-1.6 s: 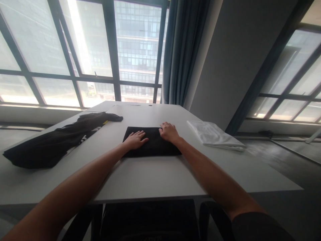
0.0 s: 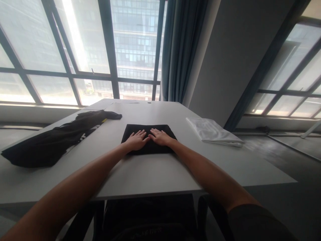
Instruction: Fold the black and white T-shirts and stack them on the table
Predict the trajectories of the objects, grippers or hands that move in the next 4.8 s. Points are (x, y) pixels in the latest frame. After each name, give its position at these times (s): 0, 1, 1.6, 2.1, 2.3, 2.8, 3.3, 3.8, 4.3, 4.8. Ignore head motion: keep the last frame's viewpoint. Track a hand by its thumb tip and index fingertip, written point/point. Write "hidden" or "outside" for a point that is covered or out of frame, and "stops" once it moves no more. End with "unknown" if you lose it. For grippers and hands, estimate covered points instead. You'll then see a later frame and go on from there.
plain black folded T-shirt: (149, 140) (149, 140) (151, 139) (156, 134) (159, 130) (207, 107) (210, 124) (216, 125) (212, 127) (212, 127)
left hand: (150, 138)/(148, 133) (135, 130)/(131, 127) (129, 130)/(128, 129) (130, 129)/(127, 123) (132, 131)/(130, 126) (134, 135)/(133, 132) (135, 136)/(133, 134) (135, 136)/(133, 134) (136, 136)/(134, 135) (124, 130)/(122, 127)
right hand: (148, 135)/(149, 130) (163, 129)/(169, 126) (164, 126)/(164, 131) (171, 120)/(170, 116) (172, 115)/(170, 112) (220, 110)/(223, 107) (219, 127)/(221, 126) (196, 125)/(204, 122) (200, 130)/(202, 129) (200, 133)/(203, 129)

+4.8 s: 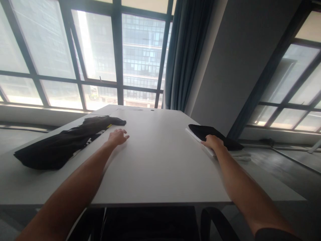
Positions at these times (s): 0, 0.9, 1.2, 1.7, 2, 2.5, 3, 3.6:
black T-shirt with white Nike logo: (69, 140) (77, 140) (113, 139) (140, 136) (144, 132) (147, 132) (150, 133) (150, 128)
left hand: (129, 136)/(126, 133) (108, 131)/(107, 131) (148, 147)/(149, 147) (138, 145)/(135, 141) (124, 138)/(125, 135) (112, 135)/(108, 129) (126, 140)/(125, 132) (133, 133)/(131, 129)
right hand: (202, 142)/(205, 139) (186, 140)/(187, 139) (171, 140)/(169, 135) (168, 136)/(169, 136) (176, 137)/(180, 137) (181, 138)/(185, 134) (174, 142)/(171, 135) (172, 135)/(175, 133)

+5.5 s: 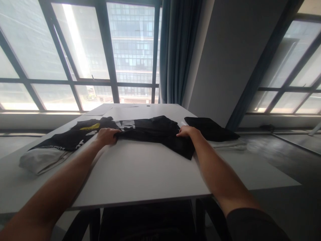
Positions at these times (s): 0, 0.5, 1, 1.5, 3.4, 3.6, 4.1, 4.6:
black T-shirt with white Nike logo: (146, 131) (146, 132) (144, 133) (144, 133) (141, 134) stops
left hand: (115, 138)/(120, 134) (115, 140)/(121, 136) (102, 140)/(103, 139) (106, 136)/(105, 138) (99, 140)/(96, 136) (100, 136)/(98, 134) (97, 137)/(98, 134) (123, 136)/(125, 133)
right hand: (176, 136)/(179, 135) (172, 136)/(172, 132) (175, 135)/(176, 134) (177, 143)/(177, 140) (183, 137)/(183, 134) (176, 133)/(177, 128) (178, 131)/(176, 131) (162, 133)/(162, 129)

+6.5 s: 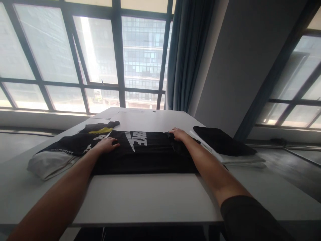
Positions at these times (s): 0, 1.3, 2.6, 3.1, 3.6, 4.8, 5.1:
black T-shirt with white Nike logo: (146, 152) (150, 155) (151, 156) (151, 154) (150, 153) (143, 146) (143, 151)
left hand: (120, 145)/(117, 141) (114, 139)/(113, 134) (110, 145)/(109, 144) (119, 142)/(117, 142) (118, 142)/(117, 138) (123, 146)/(113, 147) (129, 146)/(121, 149)
right hand: (174, 139)/(168, 133) (183, 144)/(189, 139) (193, 146)/(191, 142) (190, 140)/(190, 139) (183, 143)/(184, 139) (161, 151)/(164, 146) (176, 140)/(177, 139)

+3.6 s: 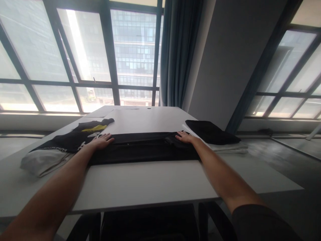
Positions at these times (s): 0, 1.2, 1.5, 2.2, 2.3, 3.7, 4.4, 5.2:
black T-shirt with white Nike logo: (144, 147) (137, 142) (138, 146) (144, 142) (145, 141) (149, 137) (151, 136) (149, 137)
left hand: (113, 139)/(111, 134) (117, 142)/(107, 143) (123, 141)/(115, 144) (133, 147)/(134, 140) (134, 147)/(134, 141) (131, 152)/(135, 149) (131, 157)/(139, 147) (135, 135)/(133, 135)
right hand: (176, 136)/(177, 132) (154, 144)/(158, 140) (168, 133)/(169, 132) (155, 134)/(156, 131) (153, 132)/(154, 129) (170, 145)/(164, 143) (170, 145)/(168, 143) (163, 131)/(163, 132)

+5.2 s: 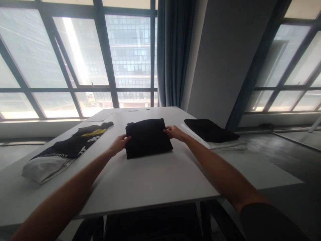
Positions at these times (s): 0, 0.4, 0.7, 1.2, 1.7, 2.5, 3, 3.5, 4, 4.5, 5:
black T-shirt with white Nike logo: (148, 139) (146, 140) (146, 140) (146, 141) (145, 139) (144, 143) (144, 142) (145, 147) (147, 161) (150, 169) (150, 171)
left hand: (133, 137)/(133, 138) (134, 147)/(134, 138) (134, 148)/(134, 138) (132, 152)/(133, 146) (132, 146)/(131, 142) (133, 148)/(130, 143) (135, 146)/(129, 140) (138, 146)/(134, 141) (136, 145)/(135, 146) (135, 147)/(134, 146) (129, 141)/(129, 139)
right hand: (161, 132)/(162, 133) (160, 143)/(159, 139) (162, 146)/(160, 139) (164, 145)/(165, 143) (161, 144)/(163, 142) (159, 143)/(164, 142) (152, 143)/(154, 137) (154, 140)/(156, 138) (155, 138)/(157, 140) (155, 140)/(156, 140) (156, 142)/(151, 138)

